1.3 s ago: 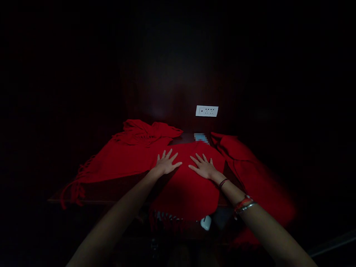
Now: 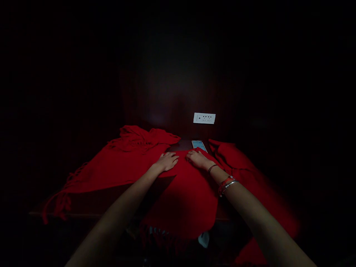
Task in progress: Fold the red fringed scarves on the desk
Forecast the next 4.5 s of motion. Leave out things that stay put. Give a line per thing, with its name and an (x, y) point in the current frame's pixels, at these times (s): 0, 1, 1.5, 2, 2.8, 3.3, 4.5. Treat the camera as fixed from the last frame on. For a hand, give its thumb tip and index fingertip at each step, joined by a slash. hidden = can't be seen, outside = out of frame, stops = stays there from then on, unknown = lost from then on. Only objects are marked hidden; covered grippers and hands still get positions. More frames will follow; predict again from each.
red fringed scarf: (181, 177) (186, 178) (187, 172) (189, 173) (186, 175) (181, 175) (158, 170)
left hand: (179, 161)/(180, 158) (192, 152)/(188, 149) (191, 148)/(193, 148) (190, 150)/(192, 145) (186, 165)/(184, 158) (181, 165)/(181, 158) (110, 153)/(105, 148)
right hand: (190, 158)/(187, 160) (212, 162)/(211, 163) (211, 155)/(209, 156) (210, 162)/(210, 157) (193, 167)/(195, 160) (189, 170)/(191, 161) (157, 160)/(154, 162)

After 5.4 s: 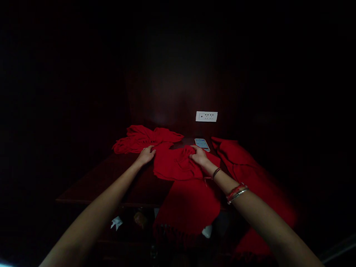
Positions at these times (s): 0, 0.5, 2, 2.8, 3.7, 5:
red fringed scarf: (185, 172) (199, 171) (191, 169) stops
left hand: (156, 150)/(155, 147) (182, 150)/(182, 145) unknown

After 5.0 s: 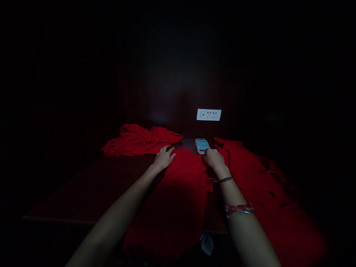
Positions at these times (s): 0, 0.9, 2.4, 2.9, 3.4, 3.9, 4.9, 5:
left hand: (177, 155)/(175, 148) (175, 161)/(175, 155) (179, 161)/(182, 157) (179, 164)/(181, 158) (181, 161)/(180, 155) (178, 155)/(176, 150) (181, 162)/(183, 156) unknown
right hand: (206, 155)/(205, 155) (199, 161)/(201, 159) (198, 179)/(197, 175) (202, 186)/(201, 187) (192, 169)/(193, 161) (194, 170)/(197, 161) (206, 167)/(200, 163) (205, 165)/(201, 160)

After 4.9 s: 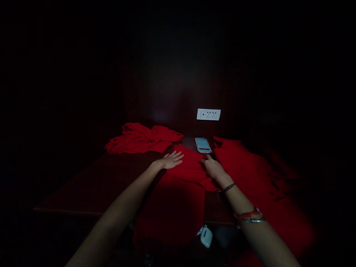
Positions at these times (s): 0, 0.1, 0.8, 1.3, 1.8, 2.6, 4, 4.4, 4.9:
right hand: (205, 164)/(199, 161) (204, 162)/(201, 158) (199, 181)/(194, 171) (221, 178)/(213, 177) (231, 168)/(235, 169) (201, 166)/(201, 160) (190, 170)/(194, 161) stops

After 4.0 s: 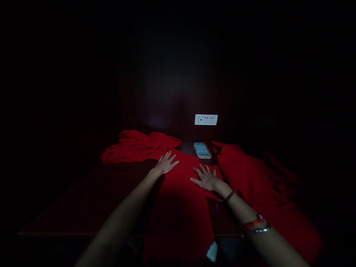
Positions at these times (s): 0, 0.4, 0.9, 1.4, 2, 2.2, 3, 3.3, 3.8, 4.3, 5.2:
left hand: (179, 163)/(175, 156) (178, 158)/(174, 151) (184, 169)/(183, 160) (170, 181)/(173, 167) (163, 179)/(174, 176) (166, 180)/(174, 176) (167, 181)/(173, 177) (165, 181)/(172, 176) (174, 183)/(177, 171) (180, 171)/(177, 161) (179, 172)/(177, 162)
right hand: (191, 179)/(194, 168) (191, 180)/(194, 168) (191, 179)/(194, 167) (191, 179)/(194, 167) (188, 189)/(187, 177) (187, 189)/(186, 176) (190, 189)/(188, 178) (194, 192)/(190, 180) (191, 186)/(190, 175) (187, 174)/(189, 165) (191, 174)/(192, 171)

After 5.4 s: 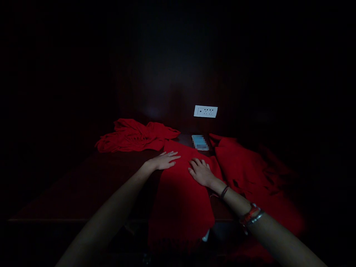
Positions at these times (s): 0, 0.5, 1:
left hand: (175, 164)/(180, 158) (186, 159)/(190, 154) (190, 157)/(193, 151)

